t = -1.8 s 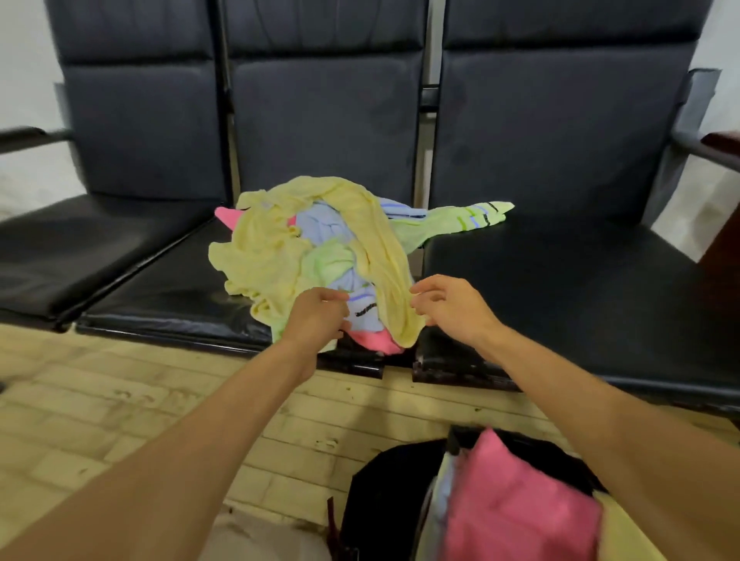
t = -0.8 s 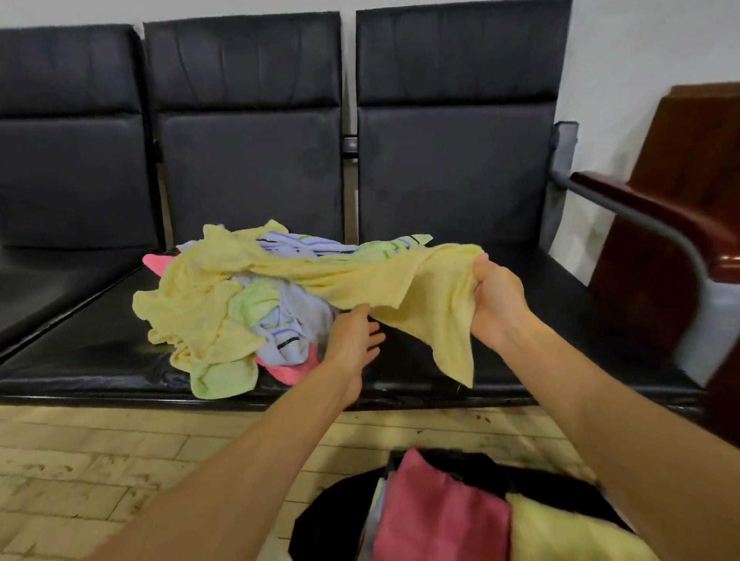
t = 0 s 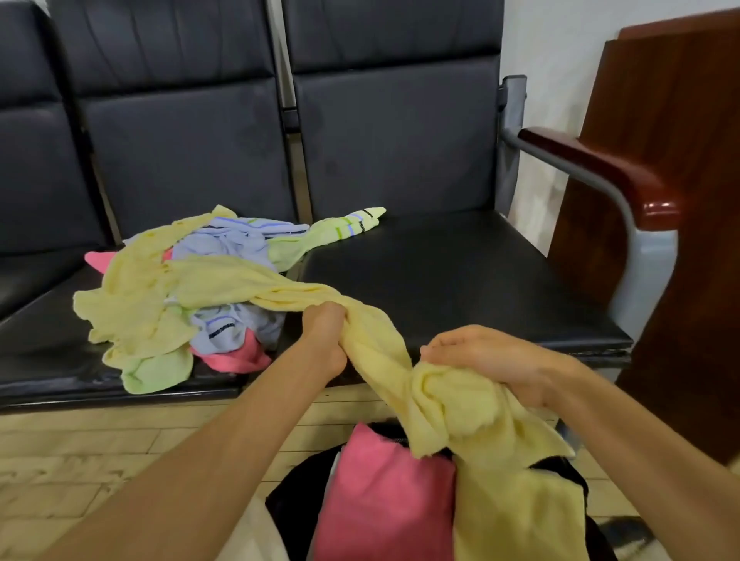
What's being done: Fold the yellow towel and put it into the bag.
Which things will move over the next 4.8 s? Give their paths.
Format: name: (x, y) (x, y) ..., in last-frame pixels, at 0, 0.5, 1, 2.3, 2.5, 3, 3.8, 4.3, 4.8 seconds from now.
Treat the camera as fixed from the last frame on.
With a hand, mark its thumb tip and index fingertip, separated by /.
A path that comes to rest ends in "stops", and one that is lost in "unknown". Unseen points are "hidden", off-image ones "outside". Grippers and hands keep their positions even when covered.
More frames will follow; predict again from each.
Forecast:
yellow towel: (376, 341) (373, 371) (417, 390) (423, 450) (422, 431) (419, 411) (408, 409) (421, 307) (438, 308)
left hand: (345, 312)/(347, 305) (381, 336)/(394, 341) (396, 389)/(406, 391) (382, 372)/(391, 393) (359, 320)/(387, 337) (279, 310)/(301, 308) (262, 293)/(273, 281) (231, 163)/(254, 159) (237, 133)/(244, 133)
right hand: (415, 353)/(422, 376) (429, 303)/(404, 341) (526, 329)/(505, 330) (500, 350)/(483, 364) (522, 336)/(490, 331) (529, 305)/(559, 351) (563, 302)/(543, 295) (665, 142)/(633, 128) (683, 104)/(687, 81)

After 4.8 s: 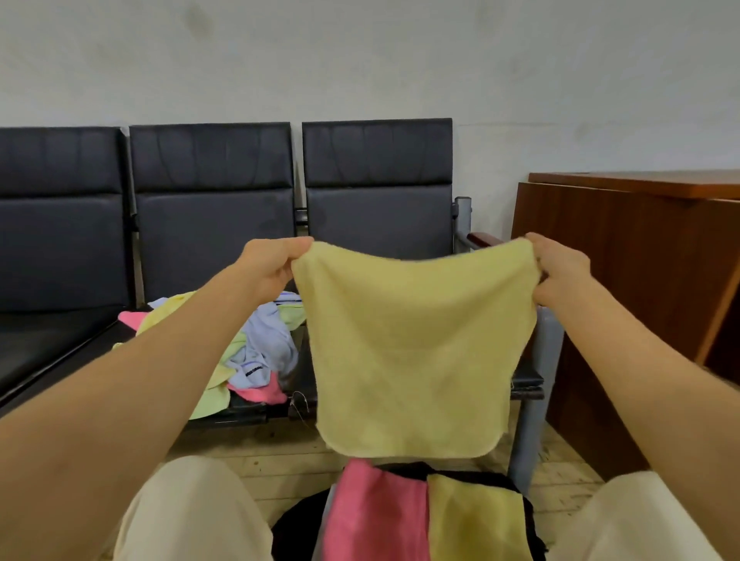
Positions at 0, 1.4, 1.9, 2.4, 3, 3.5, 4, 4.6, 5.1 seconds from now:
yellow towel: (414, 349) (403, 357) (395, 329) (398, 360) (391, 365) (397, 365) (395, 369) (396, 369) (404, 368)
left hand: (311, 248)/(312, 247) (297, 247)/(298, 252) (304, 238)/(298, 235) (317, 314)/(319, 316) (322, 351)/(323, 355) (317, 360)/(323, 363) (316, 369)/(312, 372) (330, 367)/(323, 366) (338, 331)/(341, 336)
right hand: (523, 247)/(523, 238) (511, 258)/(521, 258) (484, 243)/(487, 240) (464, 314)/(456, 317) (455, 343)/(445, 344) (480, 346)/(474, 344) (476, 366)/(481, 360) (455, 357)/(464, 358) (456, 345)/(465, 360)

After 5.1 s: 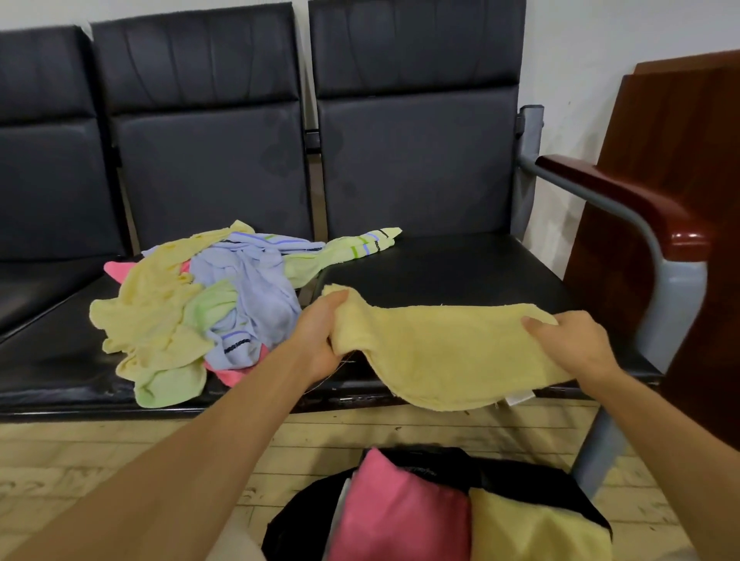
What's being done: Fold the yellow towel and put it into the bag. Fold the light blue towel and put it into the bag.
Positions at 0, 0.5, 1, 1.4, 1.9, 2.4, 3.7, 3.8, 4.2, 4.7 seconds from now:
yellow towel: (445, 349) (467, 351) (471, 363) (458, 341) (478, 318) (505, 429) outside outside (542, 557) (542, 557)
left hand: (348, 295)/(355, 301) (482, 295)/(476, 297) (510, 322)/(517, 331) (399, 349)/(412, 337) (422, 340)/(452, 350) (464, 417)/(469, 399) (493, 558)/(488, 531) (488, 542)/(491, 540) (369, 394)/(382, 396) (163, 346)/(175, 332)
right hand: (524, 318)/(536, 339) (543, 335)/(536, 339) (520, 313)/(514, 334) (502, 306)/(495, 303) (503, 288)/(491, 265) (557, 431)/(547, 405) (602, 550)/(605, 522) (577, 516)/(574, 501) (414, 383)/(415, 373) (262, 327)/(262, 318)

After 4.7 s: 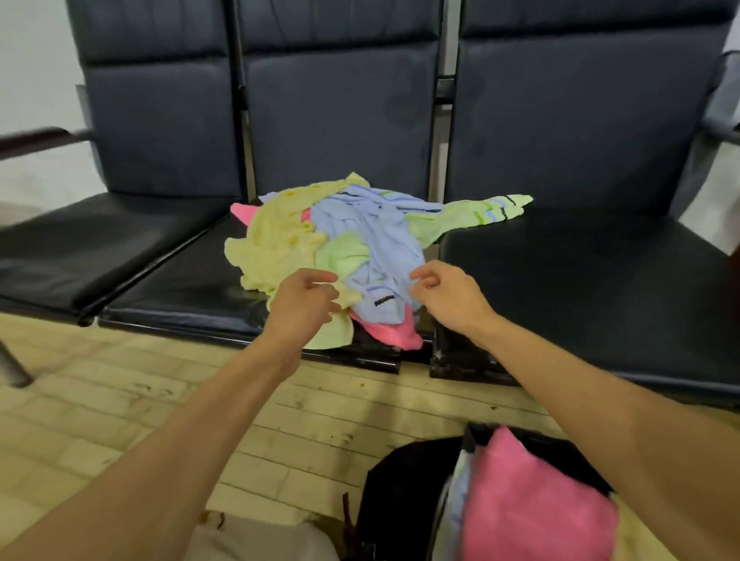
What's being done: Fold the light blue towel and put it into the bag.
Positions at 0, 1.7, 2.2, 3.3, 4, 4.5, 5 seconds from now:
light blue striped towel: (376, 237) (549, 312) (526, 349) (596, 389) (594, 416) (628, 464) (575, 415)
left hand: (330, 292)/(340, 279) (579, 304)/(582, 314) (583, 310)/(598, 320) (628, 307)/(630, 321) (616, 415)/(630, 413) (586, 343)/(584, 339) (512, 305)/(495, 299)
right hand: (415, 286)/(411, 277) (729, 329)/outside (662, 359)/(650, 381) outside/(734, 351) outside outside outside

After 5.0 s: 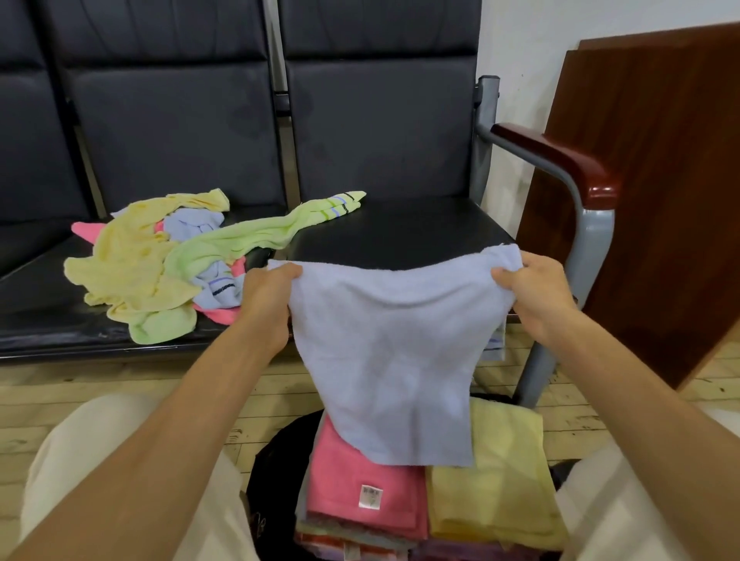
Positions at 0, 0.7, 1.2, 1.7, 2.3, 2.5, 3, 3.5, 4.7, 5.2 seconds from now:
light blue striped towel: (395, 353) (406, 357) (397, 327) (404, 247) (395, 263) (394, 253) (393, 246) (384, 236) (387, 283) (385, 291)
left hand: (298, 268)/(292, 267) (292, 270)/(301, 253) (286, 206)/(303, 202) (252, 105)/(257, 101) (231, 130)/(236, 120) (219, 117)/(226, 113) (214, 91)/(219, 100) (255, 115)/(250, 113) (284, 269)/(283, 275) (294, 290)/(296, 297)
right hand: (494, 268)/(494, 253) (485, 259)/(490, 240) (498, 225)/(489, 212) (536, 91)/(546, 80) (556, 108)/(555, 96) (542, 122)/(550, 103) (544, 124)/(552, 111) (487, 128)/(488, 114) (485, 257)/(473, 250) (482, 278)/(489, 297)

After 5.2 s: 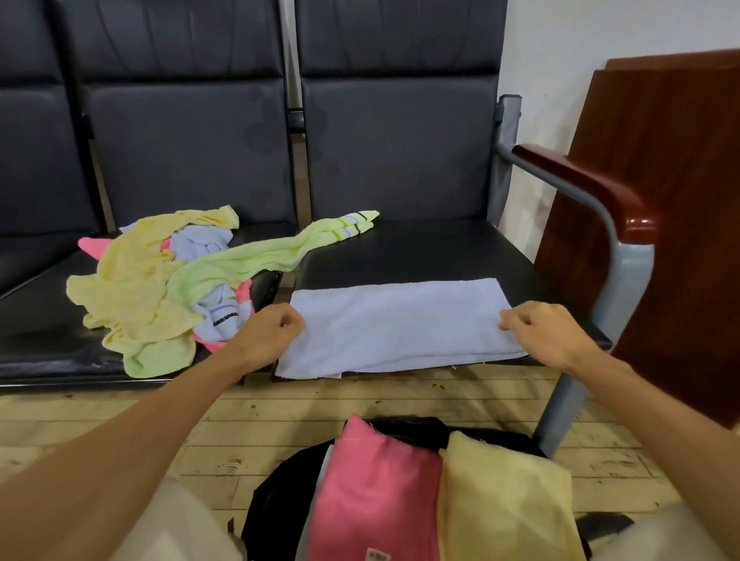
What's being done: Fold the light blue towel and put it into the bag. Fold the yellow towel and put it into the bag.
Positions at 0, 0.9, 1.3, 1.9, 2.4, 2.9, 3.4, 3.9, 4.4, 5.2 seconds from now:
light blue striped towel: (399, 327) (405, 317) (448, 319) (463, 328) (434, 315) (441, 363) (390, 491) (365, 498) (375, 515) (353, 465)
left hand: (300, 324)/(303, 331) (301, 267)/(309, 277) (417, 264)/(425, 264) (464, 288)/(469, 288) (388, 300)/(399, 300) (412, 354)/(421, 364) (356, 458)/(348, 427) (330, 470)/(319, 465) (344, 462)/(341, 440) (176, 335)/(169, 314)
right hand: (506, 316)/(512, 336) (482, 316)/(490, 313) (493, 305)/(484, 308) (487, 283)/(473, 304) (457, 279)/(451, 282) (472, 323)/(452, 324) (428, 465)/(436, 438) (398, 492)/(425, 455) (428, 456)/(426, 455) (267, 294)/(259, 291)

